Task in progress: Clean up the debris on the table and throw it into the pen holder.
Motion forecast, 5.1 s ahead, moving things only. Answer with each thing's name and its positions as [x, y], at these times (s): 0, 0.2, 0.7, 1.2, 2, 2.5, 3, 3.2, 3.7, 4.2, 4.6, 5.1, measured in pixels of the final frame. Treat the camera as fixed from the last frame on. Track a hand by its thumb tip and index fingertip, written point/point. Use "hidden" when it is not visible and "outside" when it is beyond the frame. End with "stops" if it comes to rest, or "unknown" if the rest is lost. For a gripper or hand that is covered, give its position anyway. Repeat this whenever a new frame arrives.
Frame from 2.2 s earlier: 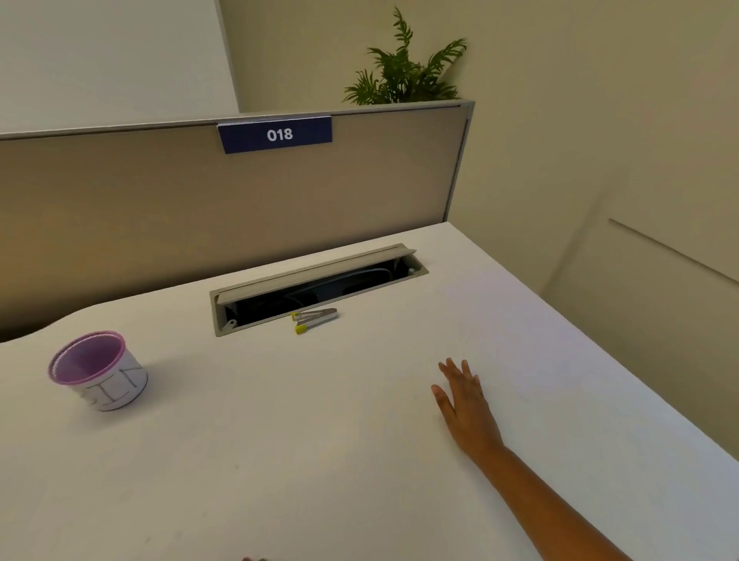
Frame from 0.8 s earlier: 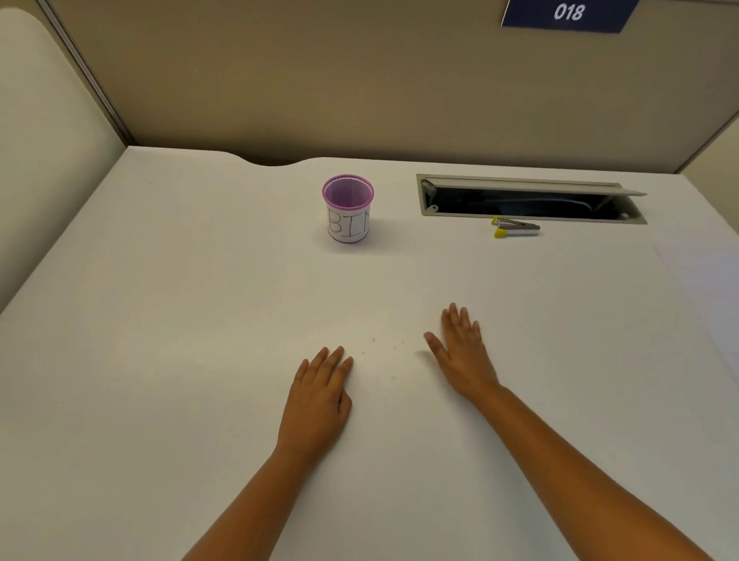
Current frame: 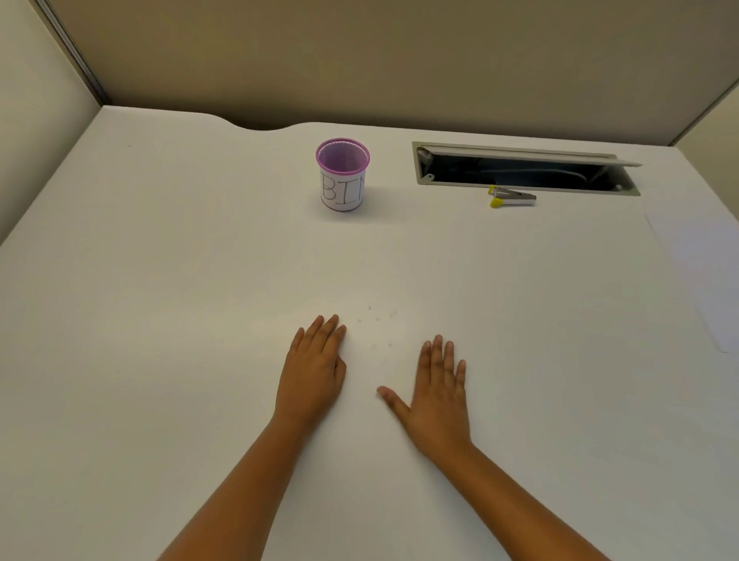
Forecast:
tiny metal staple debris: [378, 319] [370, 316] [377, 316] [382, 306] [403, 297] [415, 292] [415, 292] [415, 292] [409, 292] [408, 283] stops
left hand: [333, 355]/[337, 334] [332, 355]/[336, 334] [318, 342]/[320, 308] [337, 344]/[326, 304] [346, 343]/[326, 303] [342, 341]/[329, 312] [338, 341]/[331, 311] [336, 342]/[331, 311] [337, 342]/[333, 321] [350, 312]/[344, 299] stops
right hand: [383, 389]/[431, 341] [352, 341]/[403, 301] [355, 451]/[350, 394] [349, 374]/[340, 326] [350, 309]/[348, 272] [418, 306]/[442, 277] [405, 297]/[428, 267] [409, 299]/[425, 277] [412, 294]/[414, 295] [426, 275]/[422, 277] [375, 152]/[374, 156] [341, 144]/[345, 147]

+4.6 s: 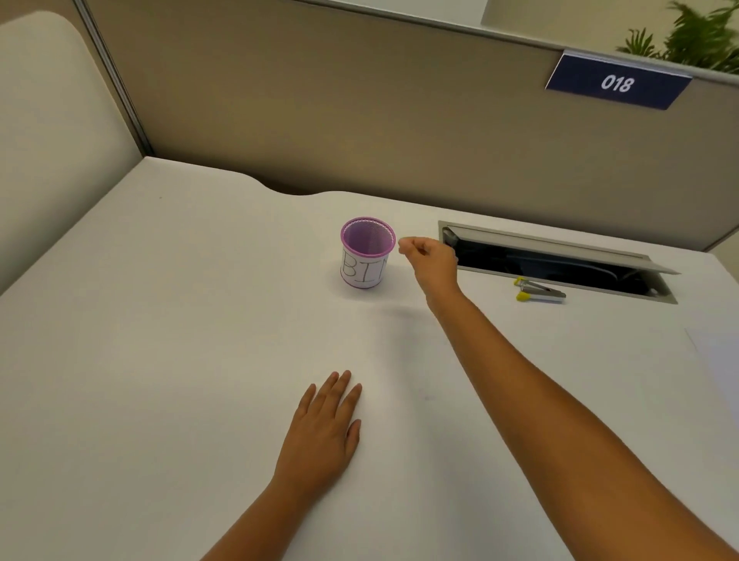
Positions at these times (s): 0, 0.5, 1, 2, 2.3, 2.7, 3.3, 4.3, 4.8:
tiny metal staple debris: [430, 397] [430, 397] [430, 397] [430, 397] [430, 397] [422, 392] [413, 386] [431, 320] [410, 386]
right hand: [401, 241]/[400, 242] [367, 226]/[371, 228] [406, 328]/[405, 334] [415, 400]/[425, 367] [419, 406]/[433, 376] [403, 408]/[424, 365] [409, 388]/[416, 381] [426, 319]/[422, 323] [376, 208]/[378, 222]

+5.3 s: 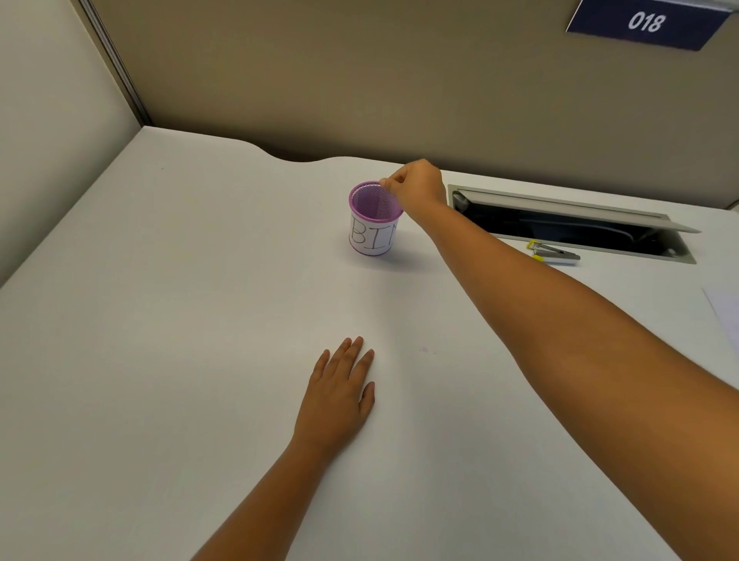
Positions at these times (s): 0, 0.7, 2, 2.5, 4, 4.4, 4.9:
right hand: [380, 178]/[387, 186] [388, 180]/[391, 193] [447, 319]/[436, 306] [415, 373]/[431, 335] [418, 354]/[424, 350] [421, 350]/[419, 355] [437, 326]/[436, 334]

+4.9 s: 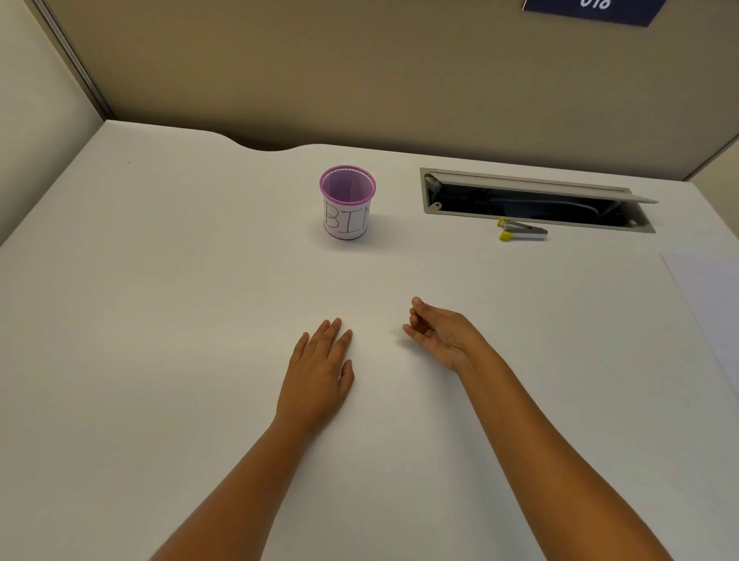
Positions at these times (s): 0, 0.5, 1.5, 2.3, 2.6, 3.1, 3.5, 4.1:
tiny metal staple debris: hidden hidden [387, 325] [387, 325] [387, 325] [379, 323] [379, 326] [400, 297]
right hand: [411, 302]/[411, 309] [356, 172]/[364, 182] [422, 294]/[416, 289] [387, 339]/[404, 314] [383, 327]/[389, 310] [379, 323]/[381, 319] [383, 322]/[386, 322] [406, 295]/[402, 297]

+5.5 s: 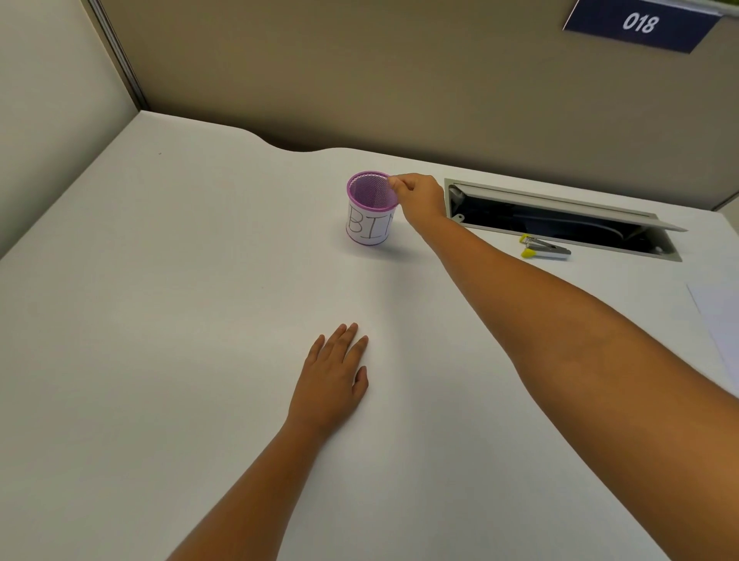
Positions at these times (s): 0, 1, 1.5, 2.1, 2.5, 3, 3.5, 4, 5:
right hand: [393, 178]/[391, 183] [415, 380]/[437, 339] [396, 351]/[412, 330] [404, 344]/[407, 342] [420, 334]/[415, 335] [414, 340]/[412, 342] [412, 343]/[407, 350] [413, 344]/[412, 351] [404, 341]/[405, 343]

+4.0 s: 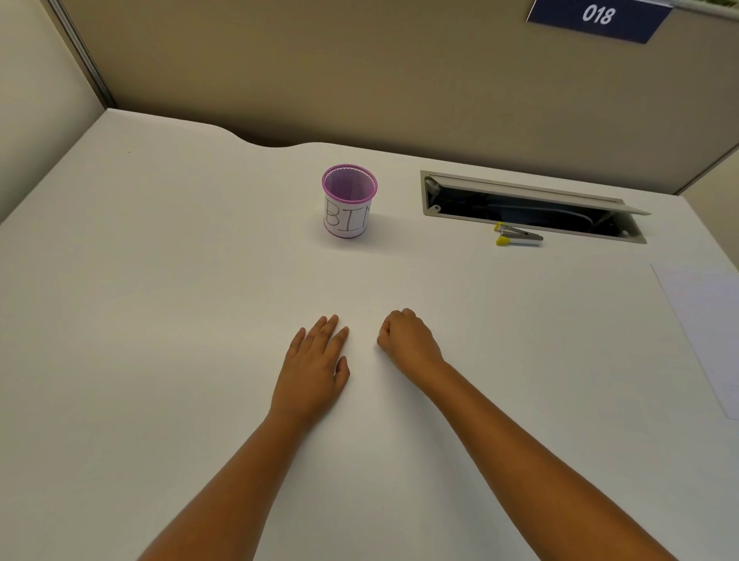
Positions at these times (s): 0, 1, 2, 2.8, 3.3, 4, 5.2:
right hand: [393, 333]/[392, 339] [384, 330]/[386, 332] [391, 330]/[388, 332] [395, 333]/[391, 340] [405, 311]/[409, 316] [365, 170]/[353, 166] [402, 363]/[391, 326]

